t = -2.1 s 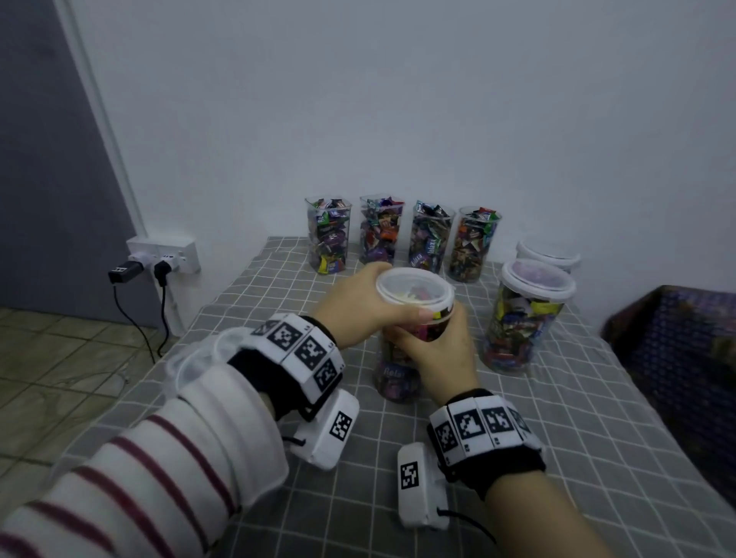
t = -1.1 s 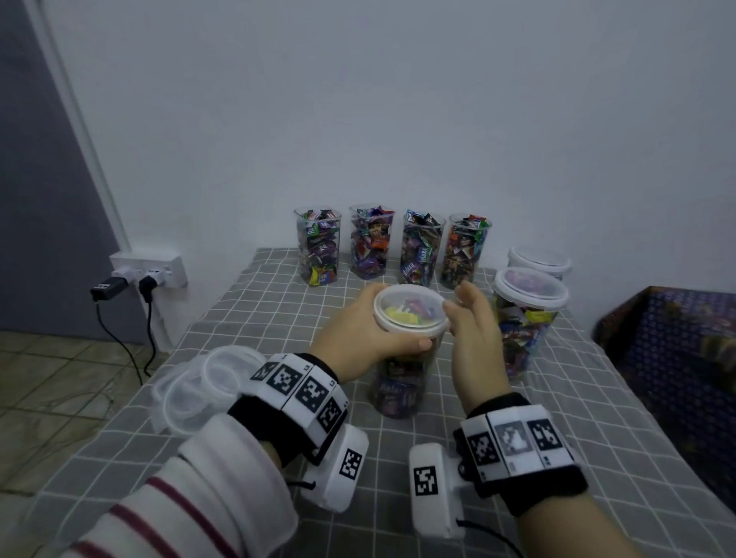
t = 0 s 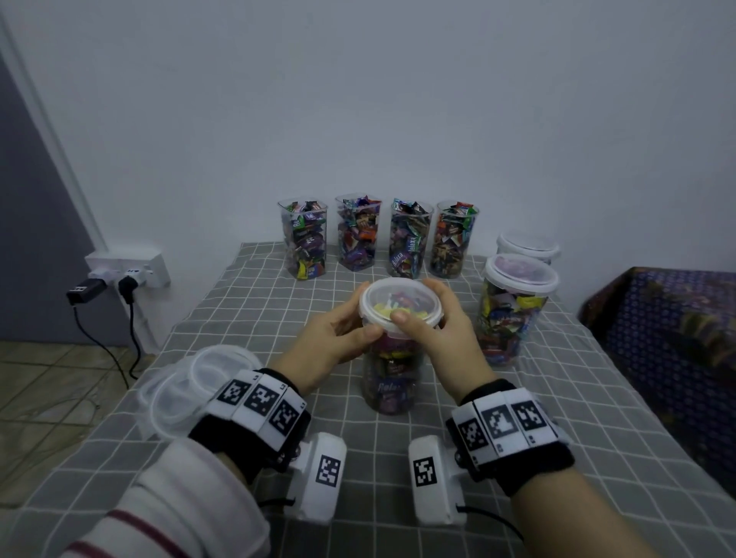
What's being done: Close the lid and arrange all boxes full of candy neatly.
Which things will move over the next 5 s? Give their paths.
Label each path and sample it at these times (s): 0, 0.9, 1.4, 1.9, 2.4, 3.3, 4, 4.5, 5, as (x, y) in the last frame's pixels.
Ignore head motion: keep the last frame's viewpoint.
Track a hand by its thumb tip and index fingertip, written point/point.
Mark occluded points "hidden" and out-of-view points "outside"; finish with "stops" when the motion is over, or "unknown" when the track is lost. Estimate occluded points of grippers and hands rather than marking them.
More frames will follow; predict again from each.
wide round candy jar: (394, 359) (482, 369) (543, 368) (550, 367) stops
wide round plastic lid: (400, 304) (500, 317) (564, 317) (569, 324) stops
round jar of dark-wrapped candy: (408, 238) (408, 238) (408, 238) (408, 238) (408, 238) (395, 250) (374, 321) (368, 353) (367, 359)
round plastic lid: (223, 369) (236, 376) (247, 373) (262, 356) (271, 336) (274, 336) (330, 266) (381, 302) (380, 306)
left hand: (376, 334)/(385, 295) (264, 394)/(226, 335) (264, 396)/(232, 344) (278, 381)/(251, 340) (282, 358)/(251, 342) (283, 360)/(251, 343) (358, 299)/(341, 255) (392, 340)/(370, 264) (389, 341)/(371, 272)
right hand: (386, 316)/(410, 282) (460, 336)/(502, 309) (514, 330)/(568, 315) (422, 281)/(447, 249) (392, 256)/(420, 242) (381, 237)/(419, 228) (353, 318)/(389, 291) (344, 355)/(385, 306) (347, 351)/(434, 287)

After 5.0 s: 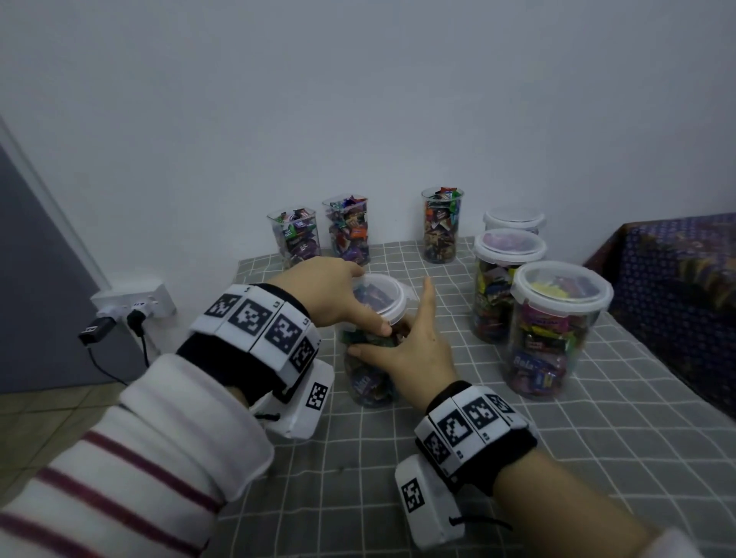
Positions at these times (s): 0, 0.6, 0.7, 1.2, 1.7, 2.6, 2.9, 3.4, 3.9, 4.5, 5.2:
round jar of dark-wrapped candy: (374, 351) (372, 350) (371, 350) (368, 348) (375, 304) (373, 242) (379, 247) (388, 247) stops
round plastic lid: (377, 298) (374, 297) (371, 298) (368, 296) (373, 262) (369, 210) (378, 215) (387, 216) stops
round jar of orange and green candy: (440, 224) (440, 224) (440, 224) (440, 224) (440, 224) (440, 224) (440, 224) (441, 210) (444, 214) (443, 229) (432, 260)
square candy box with yellow candy: (296, 236) (296, 236) (296, 236) (296, 236) (296, 236) (300, 245) (300, 245) (299, 243) (299, 241) (305, 245) (329, 266)
left hand: (390, 329)/(364, 267) (403, 308)/(364, 264) (400, 319)/(345, 259) (385, 318)/(349, 270) (368, 264)/(320, 238) (309, 232)/(267, 220) (307, 234)/(281, 228) (309, 235)/(279, 230) (308, 236)/(278, 231) (315, 249)/(294, 238) (348, 284)/(335, 258)
right hand: (353, 345)/(427, 272) (353, 346)/(388, 289) (353, 347)/(389, 287) (343, 361)/(390, 294) (353, 319)/(393, 267) (360, 248)/(390, 218) (380, 263)/(400, 226) (421, 212)/(461, 199) (422, 217)/(465, 210) (420, 235)/(458, 228) (407, 271)/(457, 254)

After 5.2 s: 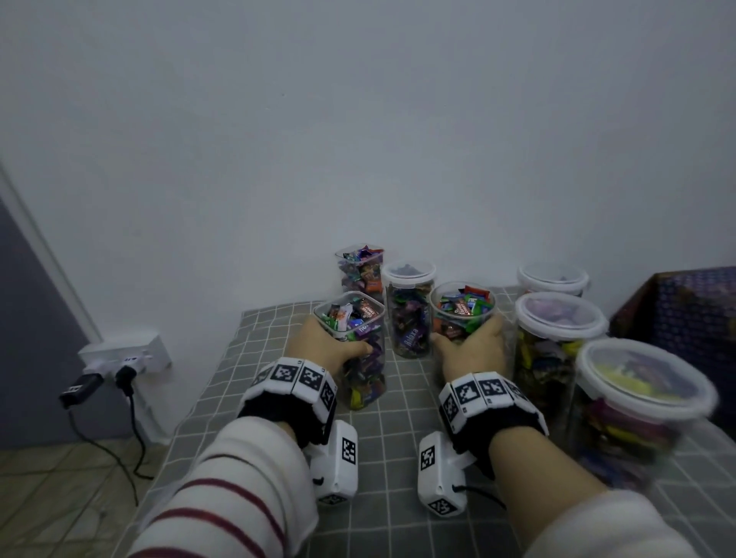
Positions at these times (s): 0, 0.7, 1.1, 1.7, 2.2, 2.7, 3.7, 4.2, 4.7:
round jar of orange and green candy: (461, 322) (449, 413) (420, 440) (420, 443) (425, 449) (428, 451) (426, 456) (427, 459) (444, 423)
round plastic lid: hidden hidden hidden (284, 411) (454, 400) (454, 403) (427, 401) (427, 404) (449, 372)
square candy box with yellow candy: (355, 349) (381, 359) stops
left hand: (368, 353)/(352, 320) (352, 393)/(303, 349) (271, 458)/(241, 409) (331, 428)/(280, 368) (475, 431)/(435, 354) (489, 430)/(446, 342) (436, 395)/(377, 341) (436, 390)/(379, 341) (373, 363)/(303, 322)
right hand: (434, 336)/(490, 316) (427, 439)/(468, 385) (394, 481)/(418, 395) (398, 484)/(416, 387) (397, 480)/(425, 379) (396, 473)/(430, 381) (389, 460)/(442, 362) (387, 456)/(443, 364) (416, 419)/(474, 345)

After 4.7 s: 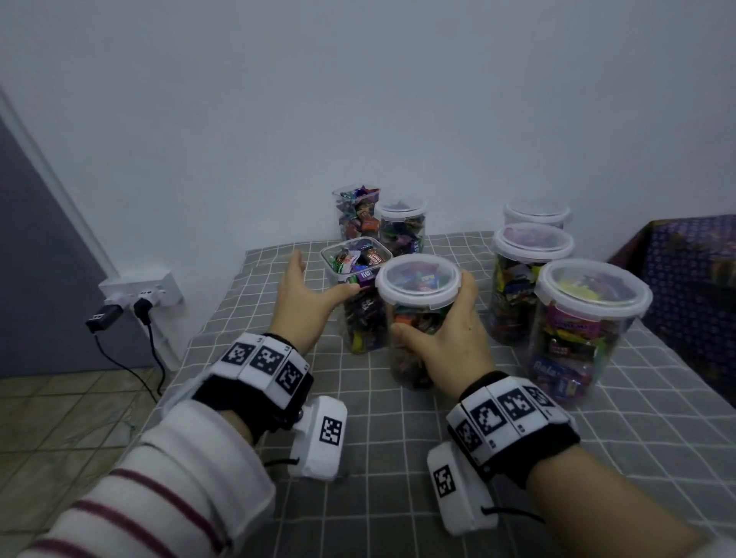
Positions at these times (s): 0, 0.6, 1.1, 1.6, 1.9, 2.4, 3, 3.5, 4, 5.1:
round jar of orange and green candy: (416, 328) (441, 293) stops
round plastic lid: (419, 278) (445, 248) stops
square candy box with yellow candy: (359, 293) (361, 294) (368, 315) (380, 356) (374, 357) (362, 343) (363, 350) (373, 372) (375, 372) (368, 375)
square plastic lid: (258, 374) (258, 374) (258, 374) (258, 374) (258, 374) (268, 370) (269, 300) (366, 312) (376, 313) (363, 317)
left hand: (358, 280)/(296, 245) (381, 288)/(342, 259) (384, 317)/(358, 279) (373, 381)/(372, 316) (278, 366)/(259, 318) (290, 373)/(246, 353) (301, 317)/(248, 275) (369, 357)/(359, 241) (377, 357)/(381, 233) (341, 295)/(340, 291)
right hand: (393, 327)/(450, 265) (422, 285)/(488, 239) (440, 330)/(465, 299) (380, 394)/(369, 315) (367, 384)/(377, 320) (349, 364)/(370, 309) (352, 378)/(370, 314) (365, 395)/(374, 316) stops

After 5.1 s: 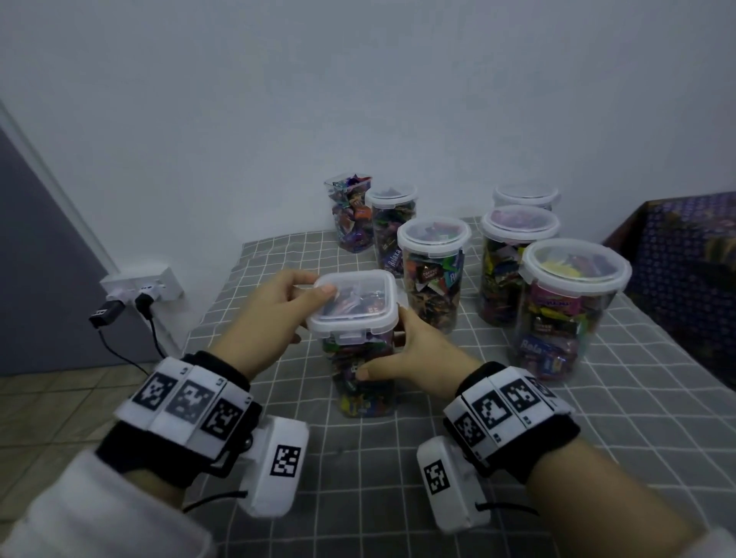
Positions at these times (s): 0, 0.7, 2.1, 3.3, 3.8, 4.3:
square candy box with yellow candy: (359, 357) (356, 361) (355, 358) (350, 352) (341, 285) (347, 266)
square plastic lid: (352, 301) (349, 302) (350, 301) (342, 295) (338, 242) (346, 228)
left hand: (329, 280)/(329, 277) (324, 282)/(323, 282) (323, 282)/(316, 307) (316, 275)/(309, 299) (280, 229)/(281, 251) (316, 214)/(296, 212)
right hand: (356, 373)/(367, 298) (346, 271)/(350, 280) (367, 277)/(370, 304) (325, 345)/(355, 273) (320, 277)/(354, 234) (325, 257)/(374, 217)

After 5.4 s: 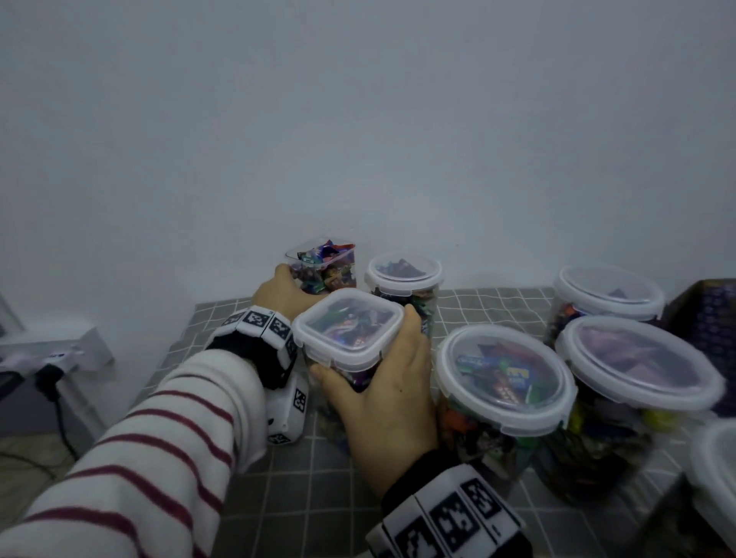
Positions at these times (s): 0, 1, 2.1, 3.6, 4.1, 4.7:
square candy box with yellow candy: (347, 380) (349, 387) (338, 519) stops
square plastic lid: (348, 327) (350, 326) (337, 419) stops
square candy box with purple candy: (323, 272) (245, 474) outside outside outside outside
left hand: (334, 290)/(297, 276) (250, 526)/(218, 430) outside outside/(323, 504) outside/(277, 495) outside
right hand: (308, 370)/(398, 297) (330, 417)/(400, 348) outside outside/(335, 550) outside/(399, 511) outside

